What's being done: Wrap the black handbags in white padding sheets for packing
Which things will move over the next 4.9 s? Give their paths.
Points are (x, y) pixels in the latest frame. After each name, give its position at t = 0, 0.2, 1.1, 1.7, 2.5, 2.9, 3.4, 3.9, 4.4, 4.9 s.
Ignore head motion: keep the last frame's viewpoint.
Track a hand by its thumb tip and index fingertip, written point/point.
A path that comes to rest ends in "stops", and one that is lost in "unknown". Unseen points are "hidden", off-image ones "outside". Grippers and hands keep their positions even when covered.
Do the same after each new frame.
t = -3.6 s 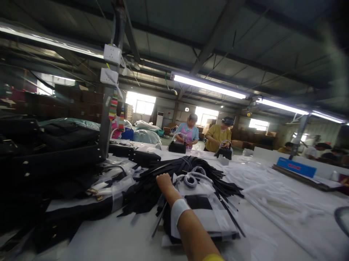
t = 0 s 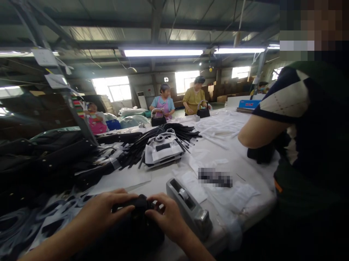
black leather strap: (136, 203) (136, 204) (141, 204) (142, 204) (139, 205) (140, 205) (142, 212) (146, 215) (145, 216) (152, 215)
black handbag with gold clasp: (130, 233) (131, 234) (135, 239) (136, 241) (131, 240) (127, 242) (122, 243) (122, 244) (119, 246) (123, 236)
left hand: (134, 207)/(140, 198) (133, 208)/(141, 199) (133, 210)/(135, 210) (135, 211)/(140, 210) (135, 211)/(141, 207) (137, 211)/(145, 207) (140, 220)/(145, 215) (136, 221)/(140, 214) (134, 225)/(137, 216) (136, 224)/(143, 211)
right hand: (147, 214)/(146, 201) (147, 214)/(146, 201) (142, 219)/(143, 205) (145, 218)/(143, 204) (143, 217)/(144, 202) (144, 216)/(146, 203) (148, 214)/(143, 200) (165, 216)/(158, 217) (159, 217)/(161, 218) (172, 210)/(172, 218)

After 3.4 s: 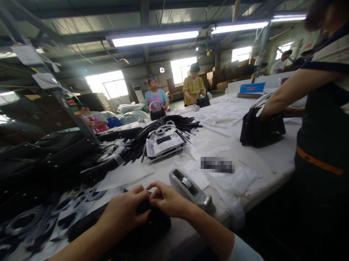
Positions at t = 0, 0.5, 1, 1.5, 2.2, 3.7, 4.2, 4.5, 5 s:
black leather strap: (146, 202) (150, 204) (149, 205) (157, 204) (157, 196) (141, 212) (140, 215) (141, 214) (141, 219)
black handbag with gold clasp: (130, 231) (130, 231) (127, 232) (131, 223) (134, 232) (120, 236) (119, 237) (119, 237) (117, 239)
left hand: (144, 209)/(149, 204) (142, 211)/(144, 204) (140, 214)/(142, 206) (142, 213)/(148, 201) (148, 203)/(150, 196) (145, 208)/(145, 204) (143, 213)/(147, 205) (143, 217)/(144, 205) (142, 219)/(143, 208)
right hand: (152, 204)/(146, 191) (169, 204)/(162, 205) (163, 205)/(165, 206) (175, 198)/(176, 205) (149, 214)/(147, 202) (146, 215)/(147, 214) (145, 217)/(149, 219) (146, 219)/(150, 220) (146, 221)/(151, 213)

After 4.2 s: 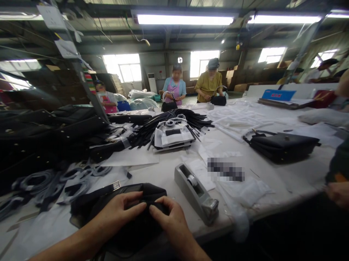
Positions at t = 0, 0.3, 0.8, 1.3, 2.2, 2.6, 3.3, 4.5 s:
black leather strap: (145, 202) (145, 201) (145, 206) (140, 207) (141, 205) (125, 206) (76, 156) (133, 183)
black handbag with gold clasp: (123, 220) (123, 219) (120, 221) (122, 219) (124, 215) (113, 217) outside (122, 214)
left hand: (149, 202)/(152, 194) (147, 205)/(148, 193) (146, 208)/(147, 196) (140, 214)/(141, 210) (146, 206)/(147, 193) (115, 226)/(125, 216) (5, 203)/(54, 184) (109, 195)/(118, 177)
right hand: (150, 206)/(153, 208) (150, 208)/(153, 209) (150, 210)/(155, 203) (147, 213)/(150, 209) (150, 209)/(153, 205) (161, 197)/(161, 190) (104, 187)/(114, 158) (126, 171)/(134, 182)

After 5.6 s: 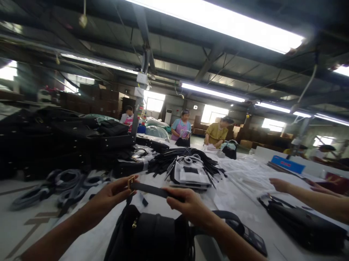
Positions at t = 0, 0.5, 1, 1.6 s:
black leather strap: (218, 215) (225, 220) (222, 217) (219, 208)
black handbag with gold clasp: (154, 238) (151, 238) (152, 241) (153, 247)
left hand: (135, 188)/(139, 177) (134, 190)/(137, 178) (133, 182)/(139, 179) (145, 190)/(145, 182)
right hand: (167, 200)/(161, 188) (166, 199)/(159, 189) (166, 177)/(160, 184) (166, 178)/(163, 184)

